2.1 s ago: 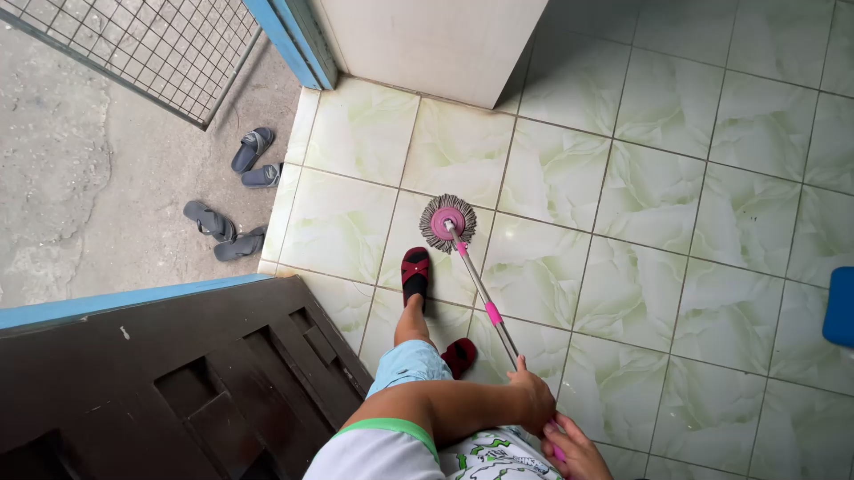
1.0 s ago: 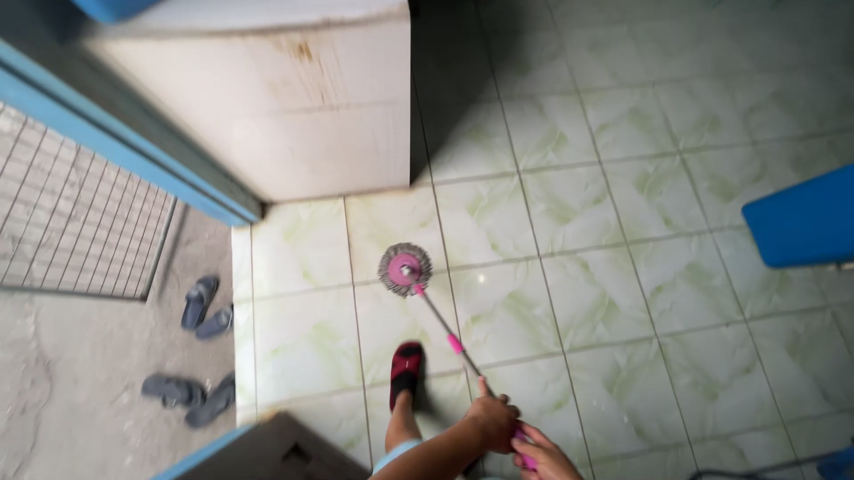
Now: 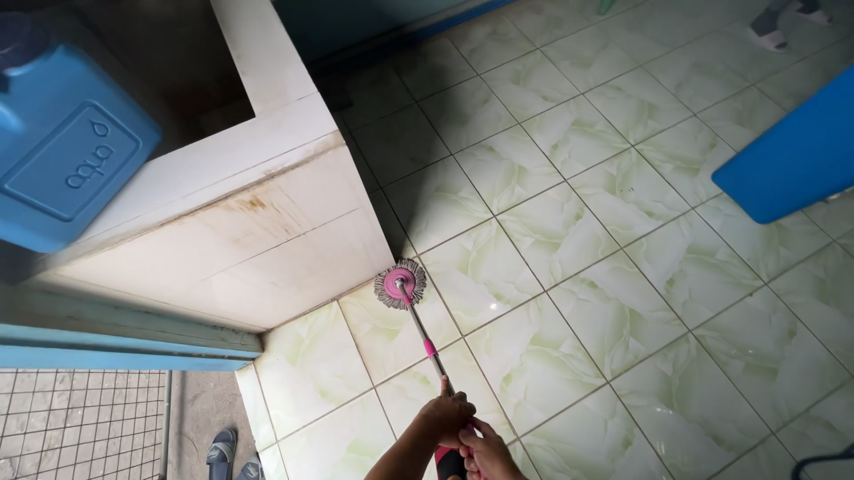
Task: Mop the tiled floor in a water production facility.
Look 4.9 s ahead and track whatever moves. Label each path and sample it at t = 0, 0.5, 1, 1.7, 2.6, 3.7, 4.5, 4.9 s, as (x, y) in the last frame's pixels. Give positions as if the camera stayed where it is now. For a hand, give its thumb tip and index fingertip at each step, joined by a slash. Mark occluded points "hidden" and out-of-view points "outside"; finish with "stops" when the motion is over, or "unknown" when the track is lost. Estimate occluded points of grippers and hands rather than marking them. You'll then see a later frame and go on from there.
pink spin mop: (430, 347) (536, 463) (526, 432) (454, 291) (534, 360) (579, 349) (551, 255) (520, 198)
left hand: (461, 450)/(464, 423) outside outside (497, 376)/(498, 361) (601, 465)/(595, 444) (655, 467)/(646, 442) (591, 321)/(591, 321) (558, 254)/(561, 254)
right hand: (463, 430)/(463, 416) outside outside (494, 363)/(491, 353) (611, 462)/(604, 443) (672, 448)/(655, 441) (606, 313)/(601, 310) (565, 235)/(559, 237)

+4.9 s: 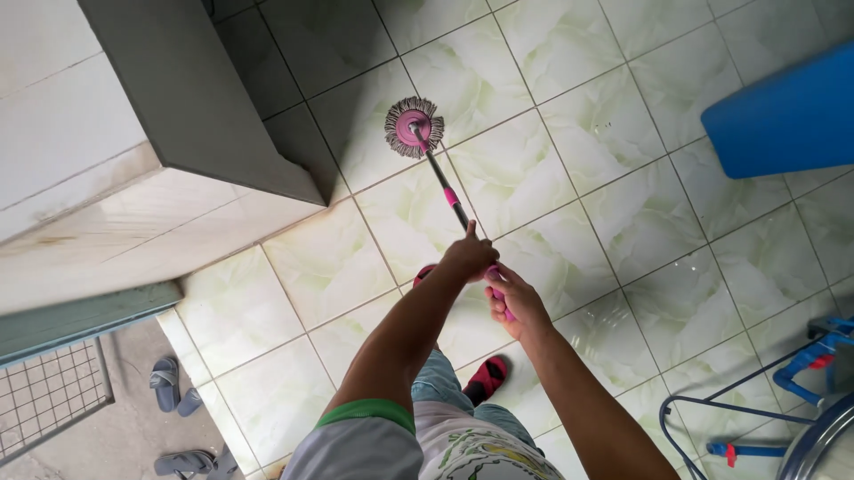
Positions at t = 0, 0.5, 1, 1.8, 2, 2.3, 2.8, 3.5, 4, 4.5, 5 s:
pink spin mop: (450, 196) (534, 324) (563, 336) (507, 115) (522, 139) (586, 233) (641, 287) (598, 89) (605, 96) (681, 252) (668, 195)
left hand: (486, 266)/(491, 262) (575, 420)/(573, 411) (603, 427)/(596, 419) (540, 190)/(543, 189) (563, 214)/(562, 213) (632, 318)/(625, 315) (682, 383)/(672, 377) (631, 169)/(627, 171) (639, 178)/(637, 181) (721, 349)/(714, 342) (686, 270)/(678, 265)
right hand: (489, 273)/(484, 266) (600, 440)/(590, 420) (621, 449)/(612, 427) (553, 187)/(546, 176) (579, 215)/(572, 203) (662, 332)/(650, 315) (716, 393)/(698, 375) (658, 161)/(646, 152) (672, 170)/(660, 162) (744, 358)/(725, 348) (684, 272)/(677, 260)

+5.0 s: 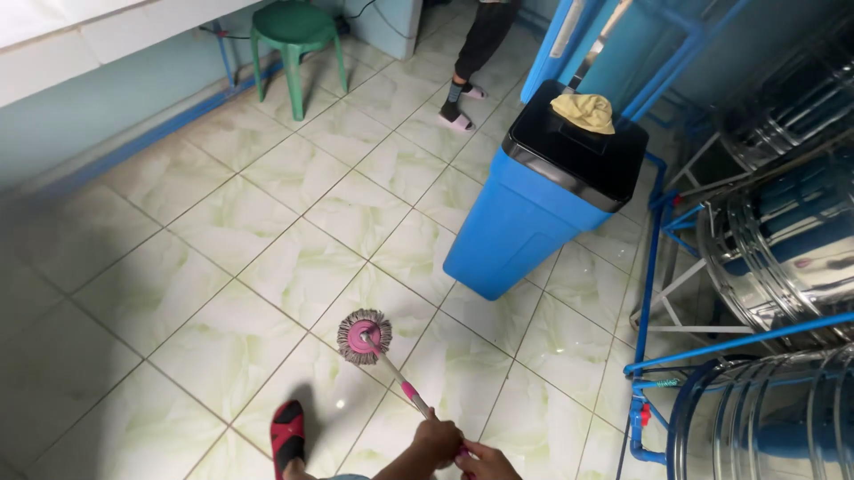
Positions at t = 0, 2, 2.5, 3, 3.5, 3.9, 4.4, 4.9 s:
pink spin mop: (408, 389) (261, 255) (245, 290) (209, 368) (233, 251) (240, 198) (271, 330) (294, 303)
left hand: (459, 454)/(454, 449) (242, 317)/(262, 308) (228, 365)/(240, 352) outside/(196, 468) (232, 340)/(247, 327) (243, 276)/(255, 268) (245, 434)/(258, 432) (284, 400)/(300, 389)
right hand: (457, 459)/(452, 444) (245, 308)/(231, 313) (234, 361)/(234, 357) outside (221, 314)/(218, 313) (227, 244)/(227, 244) (263, 443)/(260, 445) (283, 385)/(285, 381)

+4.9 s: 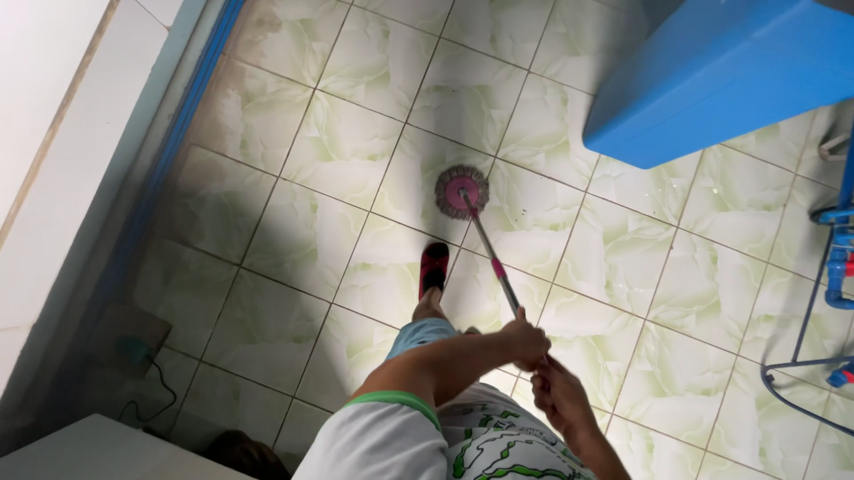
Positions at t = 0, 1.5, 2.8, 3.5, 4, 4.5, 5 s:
pink spin mop: (498, 268) (575, 338) (622, 258) (677, 353) (684, 269) (732, 442) (741, 384)
left hand: (533, 367)/(536, 350) (611, 464)/(612, 446) (643, 356)/(647, 353) (698, 467)/(692, 456) (681, 357)/(688, 348) outside outside/(749, 469)
right hand: (541, 364)/(533, 354) (627, 471)/(616, 457) (671, 360)/(661, 355) (721, 472)/(706, 456) (716, 361)/(714, 358) outside outside

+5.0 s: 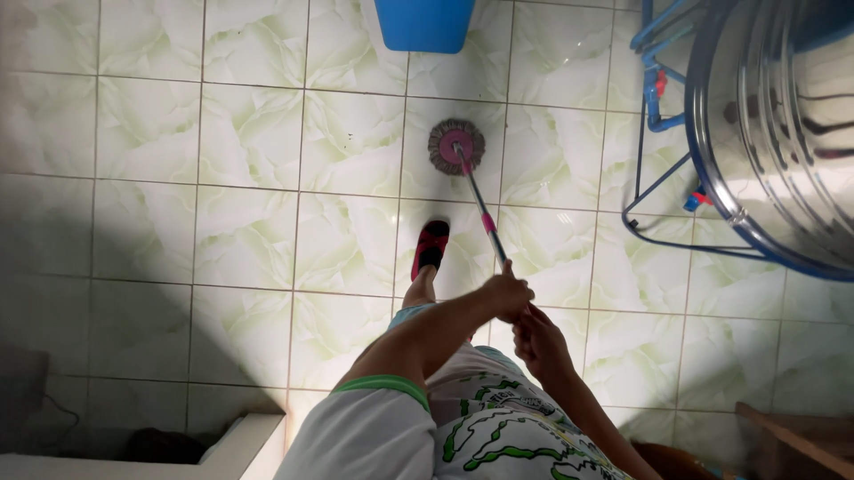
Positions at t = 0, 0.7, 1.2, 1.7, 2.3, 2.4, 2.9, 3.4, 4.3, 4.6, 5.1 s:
pink spin mop: (487, 221) (490, 175) (546, 270) (538, 126) (560, 125) (571, 170) (604, 256) (618, 94) (603, 160) (595, 226) (609, 345)
left hand: (517, 316)/(523, 302) (523, 268)/(530, 257) (579, 380)/(577, 366) (550, 221)/(553, 215) (579, 225)/(588, 215) (595, 274)/(597, 266) (626, 374)/(623, 357) (621, 191)/(623, 188) (633, 244)/(635, 226) (642, 286)/(638, 268) (669, 357)/(661, 348)
right hand: (522, 313)/(515, 305) (531, 261)/(524, 257) (596, 375)/(585, 363) (565, 204)/(564, 205) (600, 212)/(593, 206) (617, 266)/(608, 260) (647, 368)/(632, 361) (650, 170)/(645, 173) (659, 237)/(648, 231) (672, 288)/(660, 292) (705, 384)/(704, 386)

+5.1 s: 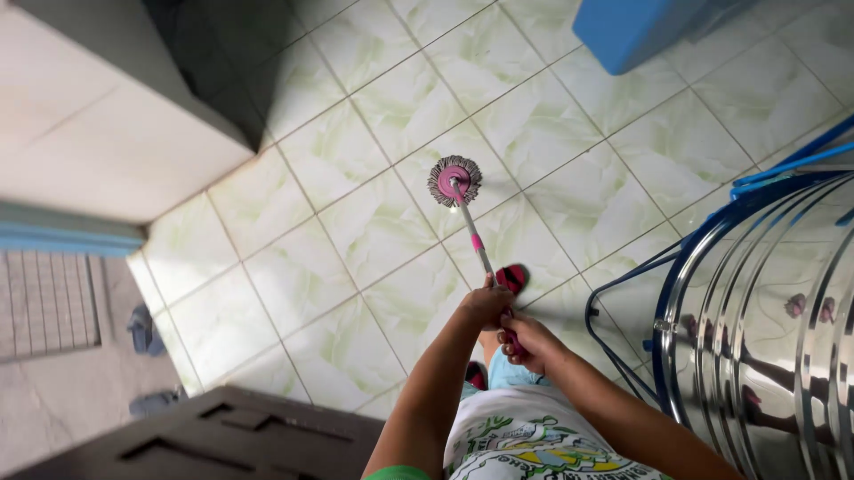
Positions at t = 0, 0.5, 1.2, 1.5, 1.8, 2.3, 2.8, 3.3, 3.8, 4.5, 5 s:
pink spin mop: (476, 241) (469, 352) (535, 445) (479, 398) (450, 370) (505, 462) (517, 475) (430, 392) (465, 429) (474, 462) (412, 418)
left hand: (505, 320)/(507, 310) (527, 422)/(524, 405) outside (537, 479)/(535, 451) (499, 437)/(497, 412) outside outside (483, 459)/(482, 435) outside outside (468, 475)/(467, 458)
right hand: (502, 316)/(501, 319) (527, 428)/(529, 434) outside (534, 468)/(534, 478) (498, 435)/(502, 449) outside outside (482, 458)/(488, 473) outside outside outside

